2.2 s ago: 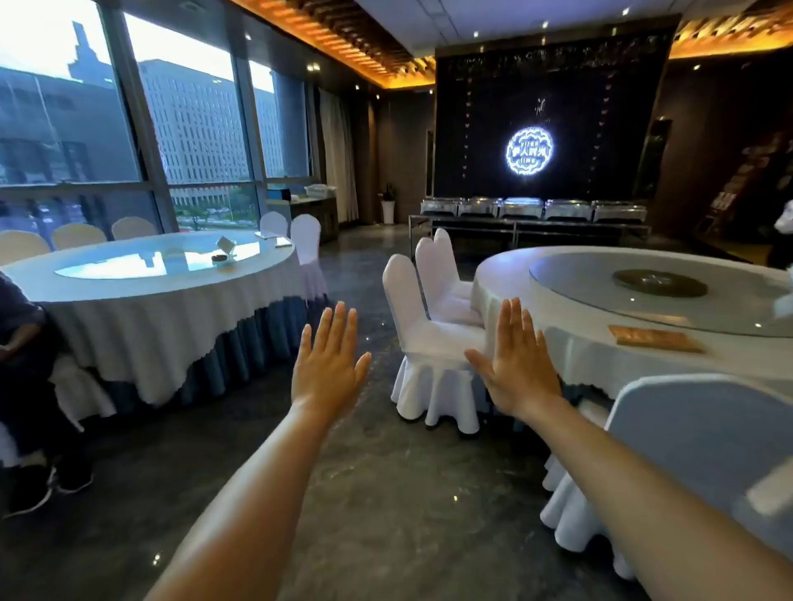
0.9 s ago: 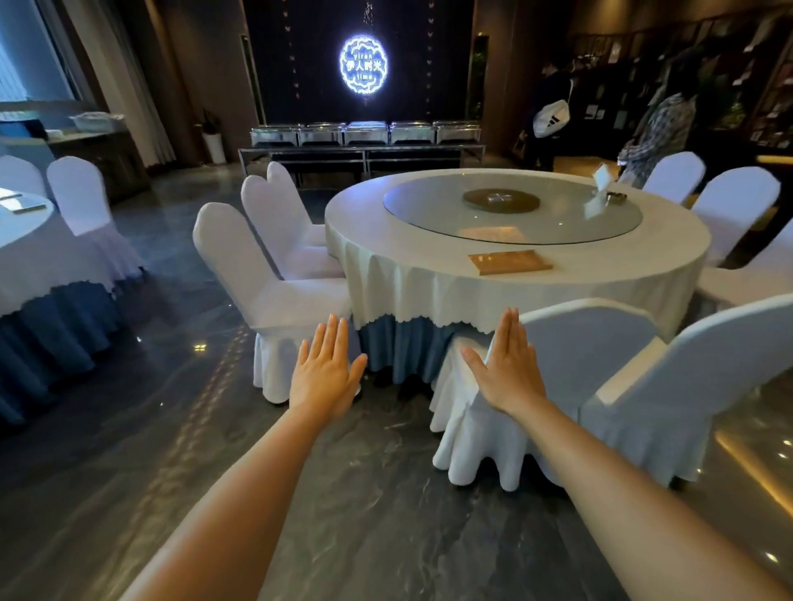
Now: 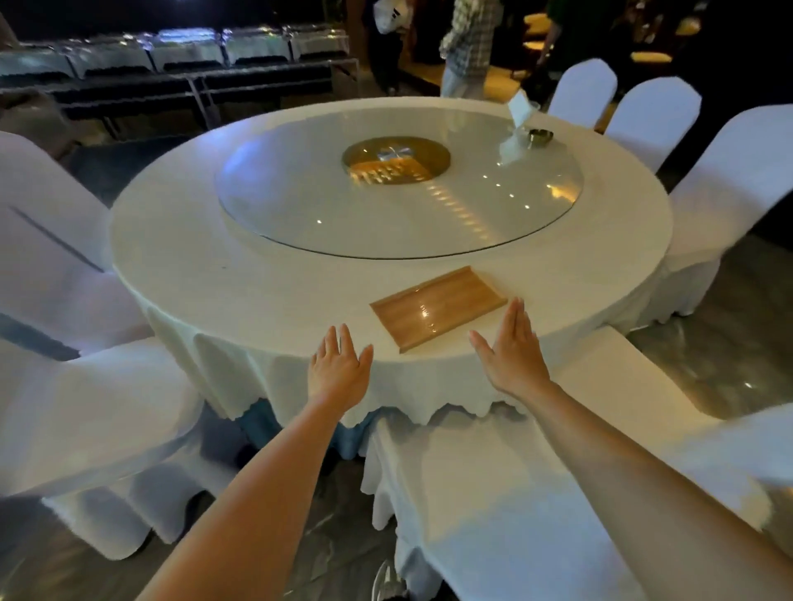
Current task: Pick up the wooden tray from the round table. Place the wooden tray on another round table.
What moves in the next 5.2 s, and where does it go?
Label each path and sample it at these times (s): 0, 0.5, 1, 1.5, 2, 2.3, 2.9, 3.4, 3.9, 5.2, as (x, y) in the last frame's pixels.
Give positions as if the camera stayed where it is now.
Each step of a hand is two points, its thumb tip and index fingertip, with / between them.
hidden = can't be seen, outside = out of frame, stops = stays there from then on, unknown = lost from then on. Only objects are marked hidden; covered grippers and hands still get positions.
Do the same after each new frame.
rectangular wooden tray: (437, 307) (437, 307) (435, 307) (422, 318) (385, 289) (334, 279) outside outside outside outside
left hand: (369, 343)/(341, 319) (391, 320)/(377, 329) (392, 319)/(379, 328) (373, 309)/(359, 317) (325, 277)/(310, 286) (258, 274)/(241, 284) outside outside outside outside
right hand: (470, 330)/(514, 296) (475, 290)/(504, 278) (480, 296)/(506, 296) (474, 318)/(502, 324) (447, 285)/(467, 303) (406, 266)/(426, 283) (111, 327)/(161, 331) outside outside outside

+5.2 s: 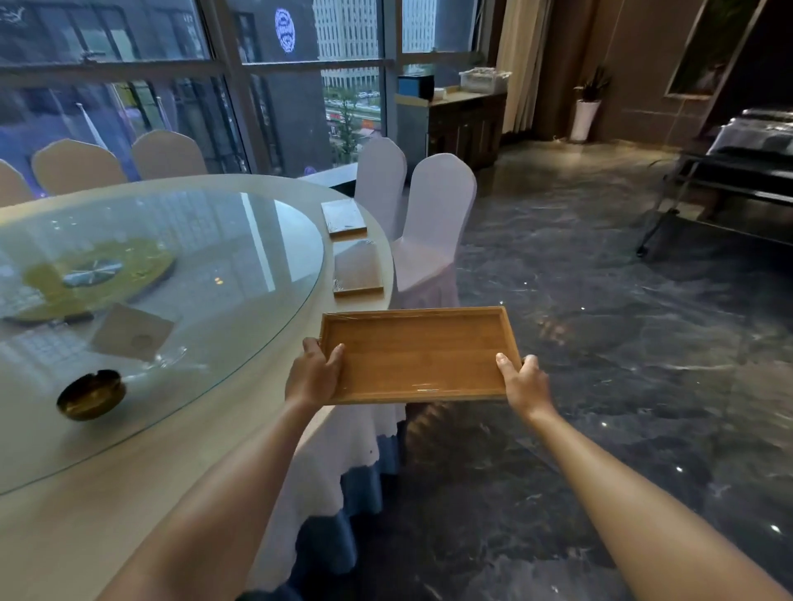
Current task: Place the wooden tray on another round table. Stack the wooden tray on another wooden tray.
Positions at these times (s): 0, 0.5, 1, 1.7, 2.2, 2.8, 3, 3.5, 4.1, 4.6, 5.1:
rectangular wooden tray: (419, 354) (428, 260) (387, 242) (359, 251) (358, 256) (358, 255) (365, 255) stops
left hand: (338, 342)/(320, 349) (377, 263)/(364, 275) (343, 257)/(345, 274) (337, 276)/(338, 295) (344, 281)/(346, 298) (340, 280)/(341, 297) (333, 263)/(328, 278) (338, 221)/(335, 235) (337, 229)/(335, 243) (331, 224)/(327, 238) (334, 244)/(331, 260)
right hand: (501, 352)/(515, 364) (476, 240)/(482, 250) (414, 219)/(418, 228) (361, 233)/(363, 239) (357, 241)/(359, 246) (356, 238)/(359, 244) (355, 229)/(352, 234) (346, 197)/(341, 198) (339, 203)/(339, 205) (338, 196)/(339, 200) (339, 217)/(339, 221)

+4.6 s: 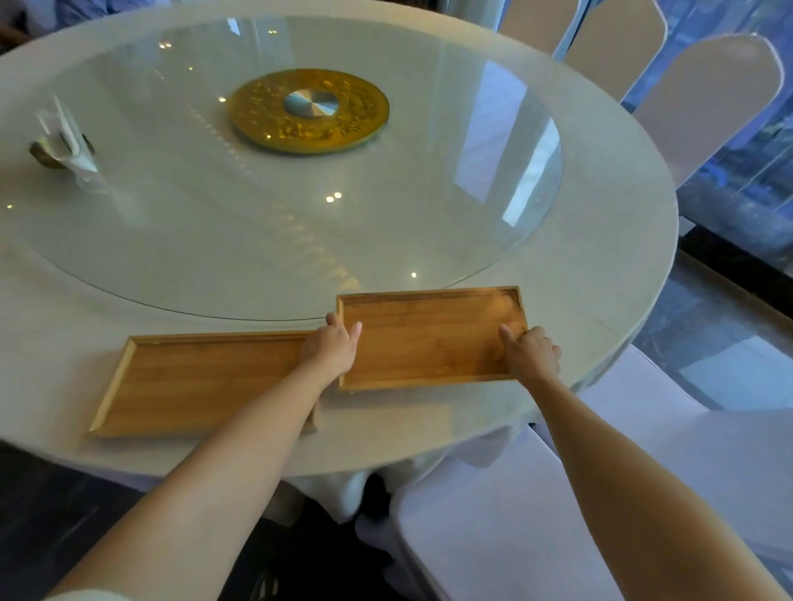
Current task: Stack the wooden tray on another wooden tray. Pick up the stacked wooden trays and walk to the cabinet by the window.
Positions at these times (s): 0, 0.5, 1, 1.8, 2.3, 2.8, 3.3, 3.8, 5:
rectangular wooden tray: (208, 382) (208, 382) (208, 382) (208, 382) (202, 429) (204, 433) (277, 468) outside hidden
rectangular wooden tray: outside outside outside outside (18, 473) (17, 474) outside hidden hidden
plastic-wrapped wooden tray: (430, 337) (262, 335) (215, 375) (211, 376) (213, 378) (217, 379) (302, 404) outside hidden
left hand: (354, 318)/(329, 320) (164, 314)/(146, 320) (125, 355)/(112, 362) (120, 357)/(106, 369) (116, 360)/(122, 393) (119, 360)/(133, 383) (209, 346)/(211, 365) outside unknown
right hand: (505, 325)/(530, 336) (348, 329)/(375, 337) (297, 367)/(331, 369) (285, 375)/(322, 376) (288, 377)/(305, 403) (290, 381)/(307, 396) (398, 440)/(400, 467) unknown

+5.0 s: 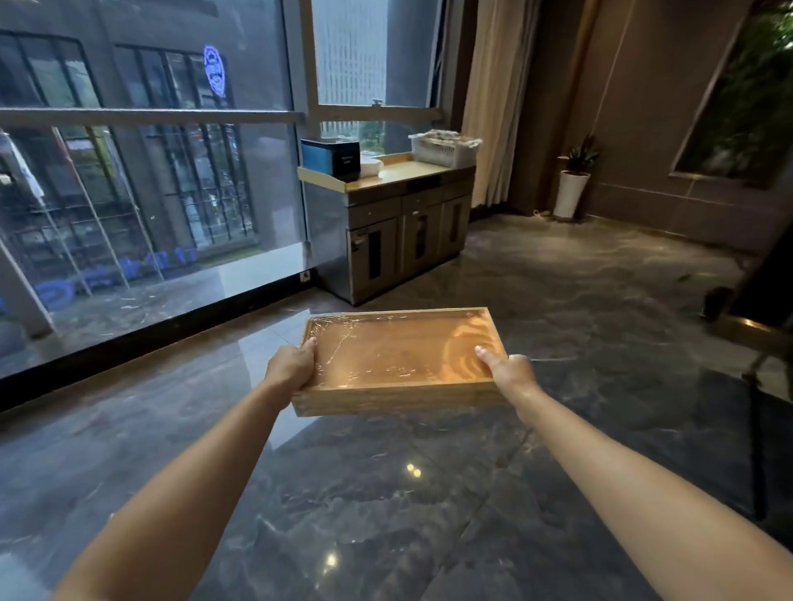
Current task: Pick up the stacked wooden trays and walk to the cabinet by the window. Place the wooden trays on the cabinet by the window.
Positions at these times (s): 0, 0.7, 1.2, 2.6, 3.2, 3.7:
rectangular wooden tray: (400, 398) (435, 268) (433, 223) (430, 173) (410, 167) (398, 169)
rectangular wooden tray: (400, 408) (435, 274) (434, 227) (430, 175) (411, 168) (399, 170)
plastic-wrapped wooden tray: (400, 351) (438, 239) (434, 200) (430, 159) (408, 155) (395, 158)
left hand: (313, 338)/(309, 364) (394, 229)/(389, 246) (405, 193)/(400, 206) (413, 154)/(410, 163) (394, 154)/(392, 163) (383, 157)/(382, 165)
right hand: (475, 346)/(480, 368) (476, 234)/(479, 250) (464, 198)/(466, 210) (446, 156)/(446, 164) (421, 152)/(423, 155) (407, 154)/(408, 160)

